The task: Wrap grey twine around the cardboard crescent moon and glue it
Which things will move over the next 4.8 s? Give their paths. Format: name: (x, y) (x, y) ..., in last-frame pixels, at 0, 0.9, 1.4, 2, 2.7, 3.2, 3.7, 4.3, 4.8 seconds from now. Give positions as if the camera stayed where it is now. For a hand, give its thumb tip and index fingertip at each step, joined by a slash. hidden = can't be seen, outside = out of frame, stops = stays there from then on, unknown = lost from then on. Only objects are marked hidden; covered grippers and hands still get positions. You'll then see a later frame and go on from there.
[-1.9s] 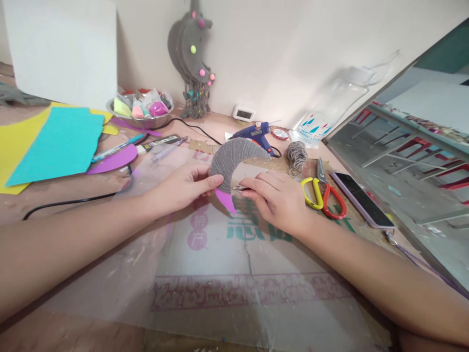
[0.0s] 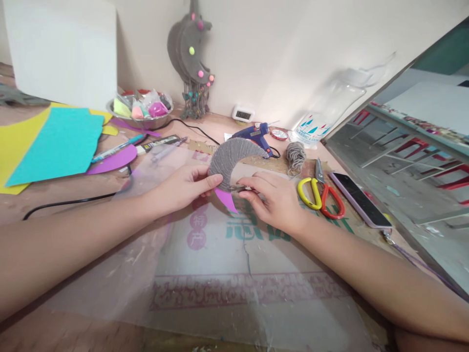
twine-wrapped crescent moon: (223, 162) (222, 160) (222, 162) (224, 152) (230, 206) (219, 167) (216, 160) (213, 156) (195, 154)
pink craft knife: (240, 188) (241, 186) (239, 185) (255, 164) stops
left hand: (225, 177)/(213, 192) (224, 176)/(213, 190) (224, 178)/(213, 191) (226, 181)/(216, 189) (233, 198)/(231, 208) (230, 187)/(216, 202) (226, 176)/(206, 194) (227, 178)/(213, 194) (212, 159)/(209, 171)
right hand: (241, 193)/(239, 185) (244, 190)/(241, 184) (243, 190)/(241, 185) (254, 166)/(251, 148) (234, 199)/(226, 189) (237, 179)/(237, 187) (229, 189)/(231, 193) (230, 192)/(232, 193) (244, 187)/(242, 181)

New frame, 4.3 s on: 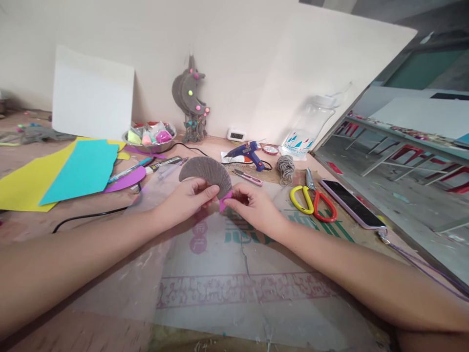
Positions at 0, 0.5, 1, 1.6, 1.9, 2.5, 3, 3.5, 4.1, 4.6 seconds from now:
twine-wrapped crescent moon: (210, 170) (195, 169) stops
pink craft knife: (248, 177) (248, 177) (248, 177) (248, 177) (248, 177) (248, 177) (248, 177) (235, 184) (228, 173) (228, 173)
left hand: (222, 187)/(212, 202) (209, 172)/(207, 183) (208, 170)/(205, 182) stops
right hand: (226, 200)/(228, 201) (239, 196)/(237, 192) (288, 164)/(286, 163) (271, 179)/(276, 185) (278, 207)/(279, 204) (290, 182)/(303, 196) (254, 213)/(240, 195) (257, 202)/(243, 190) (300, 280)/(259, 262) (268, 204)/(253, 198)

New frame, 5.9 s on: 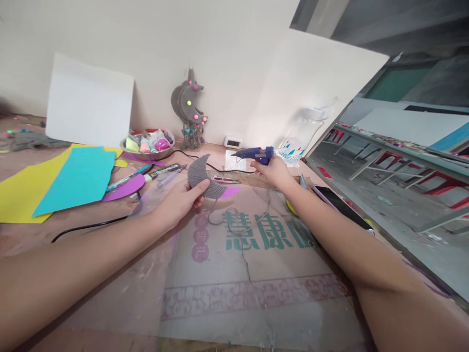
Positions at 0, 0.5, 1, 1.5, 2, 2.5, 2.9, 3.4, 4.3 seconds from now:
twine-wrapped crescent moon: (199, 177) (200, 178) (199, 178) (200, 178) (204, 188) (203, 195) (200, 188) stops
blue hot glue gun: (257, 154) (268, 192) (259, 207) (258, 206) (268, 200) (269, 205) (265, 207) (265, 205) (260, 209)
left hand: (211, 181)/(204, 192) (211, 182)/(203, 193) (209, 184)/(203, 193) (209, 185)/(204, 192) (213, 190)/(210, 181) (230, 200)/(229, 197) (230, 200)/(227, 205) (227, 201)/(231, 205) (231, 206)/(230, 214)
right hand: (252, 163)/(254, 163) (260, 201)/(262, 204) (250, 214)/(253, 215) (248, 213)/(255, 215) (257, 206)/(259, 208) (257, 212)/(258, 214) (254, 216)/(254, 215) (254, 214)/(253, 214) (249, 220)/(250, 213)

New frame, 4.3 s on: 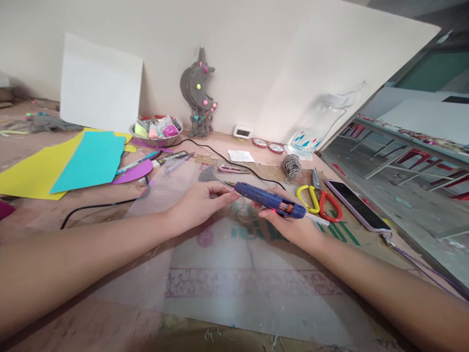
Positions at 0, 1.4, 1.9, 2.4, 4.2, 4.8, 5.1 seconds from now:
twine-wrapped crescent moon: (207, 176) (220, 188) (213, 182) (213, 182) (207, 178) hidden hidden
blue hot glue gun: (270, 199) (286, 179) (289, 173) (285, 176) (341, 150) (336, 164) (367, 151)
left hand: (239, 194)/(237, 203) (229, 179)/(228, 185) unknown
right hand: (257, 210)/(258, 203) (274, 184)/(268, 191) (280, 177)/(272, 187) (276, 179)/(269, 190) (325, 154)/(308, 162) (317, 176)/(294, 181) (346, 162)/(313, 167)

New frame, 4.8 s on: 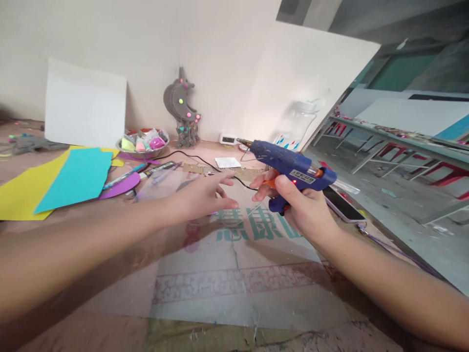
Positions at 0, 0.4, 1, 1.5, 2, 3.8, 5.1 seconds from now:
twine-wrapped crescent moon: hidden hidden (189, 198) (188, 196) (188, 196) (200, 181) (193, 175)
blue hot glue gun: (292, 166) (313, 154) (351, 124) (325, 136) (281, 165) (261, 188) (253, 199)
left hand: (240, 207)/(242, 178) (246, 200)/(242, 206) (205, 165)/(201, 167) (256, 212)/(270, 204) (198, 200)/(192, 184) (211, 187)/(211, 192) (201, 181)/(198, 186)
right hand: (277, 177)/(263, 183) (297, 164)/(277, 169) (334, 130)/(312, 143) (311, 146)/(291, 156) (267, 172)/(261, 177) (243, 199)/(246, 197) (240, 208)/(243, 207)

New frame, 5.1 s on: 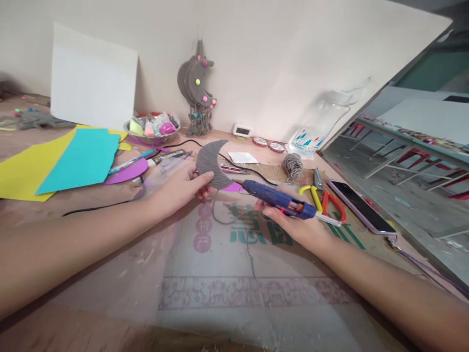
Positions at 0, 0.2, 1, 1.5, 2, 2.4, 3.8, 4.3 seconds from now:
blue hot glue gun: (277, 199) (273, 201) (266, 206) (266, 205) (266, 205) (268, 205) hidden (272, 197)
right hand: (262, 208)/(263, 208) (258, 211)/(267, 211) (251, 215)/(266, 214) stops

